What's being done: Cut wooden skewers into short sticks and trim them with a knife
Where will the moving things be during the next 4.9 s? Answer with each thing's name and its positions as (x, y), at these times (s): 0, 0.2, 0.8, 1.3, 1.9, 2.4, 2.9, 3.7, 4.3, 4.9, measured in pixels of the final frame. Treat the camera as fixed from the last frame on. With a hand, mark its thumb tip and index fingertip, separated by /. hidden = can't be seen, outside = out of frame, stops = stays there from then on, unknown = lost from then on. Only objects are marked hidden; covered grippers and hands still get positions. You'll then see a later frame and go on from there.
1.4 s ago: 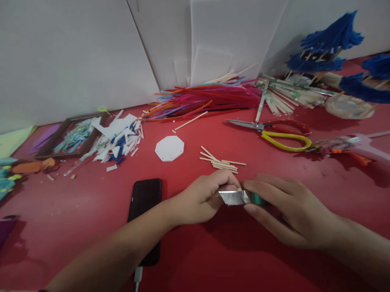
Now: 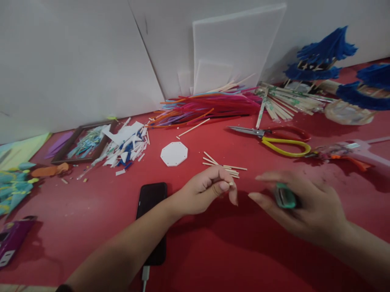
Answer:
green and black utility knife: (285, 196) (290, 210) (290, 206) (287, 206) (285, 208) (278, 209) (257, 201) (258, 204) stops
short wooden stick: (231, 184) (237, 195) (243, 187) (242, 188) (240, 190) (240, 193) (238, 193) (240, 197) stops
black smartphone: (151, 223) (151, 223) (151, 223) (149, 225) (155, 233) (158, 229) stops
left hand: (234, 184)/(229, 192) (242, 194)/(231, 200) (164, 198)/(164, 165) (162, 195)/(166, 175) (173, 199)/(176, 177) (230, 193)/(241, 198) (227, 196)/(241, 200) (234, 197)/(243, 203) stops
right hand: (253, 191)/(254, 185) (252, 195)/(248, 190) (259, 189)/(254, 194) (258, 190)/(254, 195) (255, 193)/(252, 196) (250, 196)/(244, 190) (247, 206)/(245, 200) (249, 208)/(249, 208) stops

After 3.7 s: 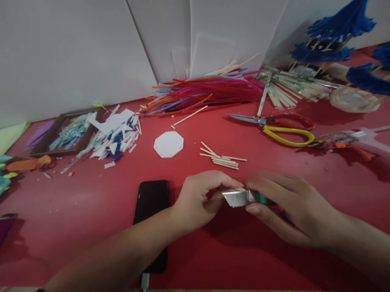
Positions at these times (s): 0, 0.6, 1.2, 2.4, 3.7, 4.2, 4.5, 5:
green and black utility knife: (261, 198) (261, 198) (260, 199) (286, 215) (273, 218) (274, 178) (273, 151) (291, 165)
short wooden stick: (239, 190) (240, 189) (240, 190) (238, 186) (234, 175) (230, 179) (217, 172) (193, 154)
left hand: (234, 190)/(243, 196) (230, 193)/(242, 195) (231, 192)/(242, 197) (239, 186)/(242, 191) (241, 184)/(235, 181) (242, 180)/(233, 171) (224, 167)/(224, 163) (193, 150)/(199, 158)
right hand: (250, 203)/(249, 202) (249, 204)/(249, 201) (249, 205)/(248, 202) (256, 212)/(259, 203) (250, 219)/(249, 213) (256, 179)/(252, 172) (262, 153)/(259, 139) (242, 172)/(223, 168)

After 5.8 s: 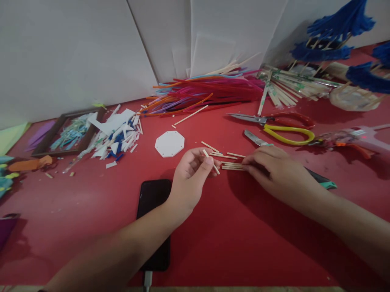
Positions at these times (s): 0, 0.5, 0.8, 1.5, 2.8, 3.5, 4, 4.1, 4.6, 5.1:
short wooden stick: (211, 161) (226, 174) (231, 175) (229, 175) (231, 178) (234, 181) (234, 183) (234, 185) (233, 185) (234, 179)
short wooden stick: (235, 167) (238, 170) (238, 170) (239, 172) (245, 167) (237, 179) (237, 181) (237, 184) (236, 183) hidden
left hand: (215, 158)/(209, 158) (230, 173)/(227, 175) (231, 180)/(231, 181) (229, 180)/(228, 183) (230, 182)/(230, 185) (223, 185)/(228, 188) (220, 186)/(229, 186) (222, 187)/(229, 186) (222, 187)/(228, 186) (228, 186)/(231, 185)
right hand: (247, 162)/(243, 167) (249, 168)/(246, 174) (252, 170)/(243, 172) (249, 170)/(247, 176) (256, 162)/(269, 134) (240, 178)/(230, 165) (234, 180)/(231, 185) (233, 182)/(231, 187) (233, 182)/(233, 188) (247, 177)/(240, 177)

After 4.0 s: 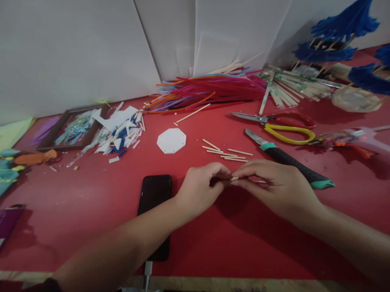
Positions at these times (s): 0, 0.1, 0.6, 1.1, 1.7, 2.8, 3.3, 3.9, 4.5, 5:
green and black utility knife: (291, 161) (291, 161) (291, 161) (291, 161) (291, 161) (291, 161) (291, 161) (286, 147) (260, 184) (258, 187)
short wooden stick: (233, 179) (233, 181) (233, 181) (234, 176) (231, 177) (226, 166) (217, 162) stops
short wooden stick: (236, 178) (236, 180) (236, 179) hidden hidden (249, 169) (238, 179) (234, 173) (234, 171) (237, 176)
left hand: (220, 183)/(229, 182) (221, 183)/(229, 182) (222, 183)/(228, 182) (228, 183)/(230, 181) (225, 183)/(228, 185) (221, 170)/(229, 172) (242, 183)/(243, 182) (240, 176)/(240, 177) (233, 177)/(230, 175) (230, 185)/(232, 181)
right hand: (234, 176)/(230, 181) (232, 178)/(230, 183) (233, 178)/(232, 184) (247, 173)/(240, 174) (243, 167)/(233, 170) (250, 165)/(252, 168) (240, 178)/(238, 181) (275, 153)/(276, 145) (254, 188)/(245, 182) (246, 190)/(249, 192)

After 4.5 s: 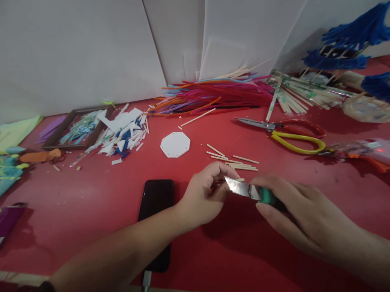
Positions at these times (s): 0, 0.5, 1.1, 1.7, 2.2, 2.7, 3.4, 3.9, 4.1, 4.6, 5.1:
green and black utility knife: (270, 197) (268, 200) (269, 201) (270, 203) (272, 210) (279, 212) (283, 196) (272, 204) stops
short wooden stick: (240, 180) (244, 186) (245, 187) (246, 189) (247, 197) (249, 199) (234, 176) (241, 186) (242, 187) stops
left hand: (239, 186)/(236, 184) (235, 194)/(238, 190) (242, 196)/(243, 194) (240, 194)/(242, 194) (256, 198)/(247, 202) (261, 202)/(245, 204) (243, 177)/(235, 187) (237, 196)/(241, 197) (237, 198)/(243, 198) stops
right hand: (262, 200)/(252, 193) (254, 202)/(256, 203) (256, 202)/(256, 205) (256, 204)/(257, 207) (257, 210)/(266, 217) (260, 211)/(264, 213) (261, 194)/(258, 192) (252, 204)/(257, 206) stops

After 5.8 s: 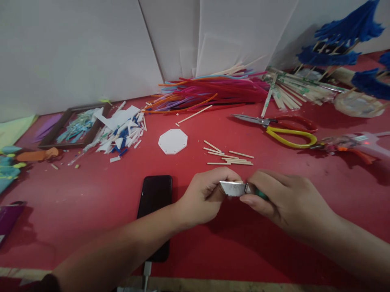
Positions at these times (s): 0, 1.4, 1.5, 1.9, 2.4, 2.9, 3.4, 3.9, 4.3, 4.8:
green and black utility knife: (261, 192) (261, 194) (261, 193) (260, 192) (262, 196) (290, 161) (261, 194) (261, 195) stops
short wooden stick: (238, 182) (234, 181) (234, 181) (234, 180) (237, 185) (242, 190) (234, 184) (239, 184) (241, 185) (240, 188)
left hand: (234, 187)/(236, 195) (236, 186)/(239, 193) (234, 186)/(239, 193) (234, 184)/(240, 193) (234, 189)/(237, 198) (244, 185)/(242, 204) (232, 189)/(240, 197) (229, 189)/(239, 197) (232, 190)/(238, 198) (232, 191)/(235, 201)
right hand: (244, 198)/(258, 199) (243, 198)/(256, 201) (242, 198)/(255, 201) (242, 197)/(256, 201) (240, 203)/(254, 203) (282, 162)/(280, 173) (248, 195)/(257, 203) (248, 198)/(256, 204) (247, 198)/(255, 204) (246, 203)/(258, 207)

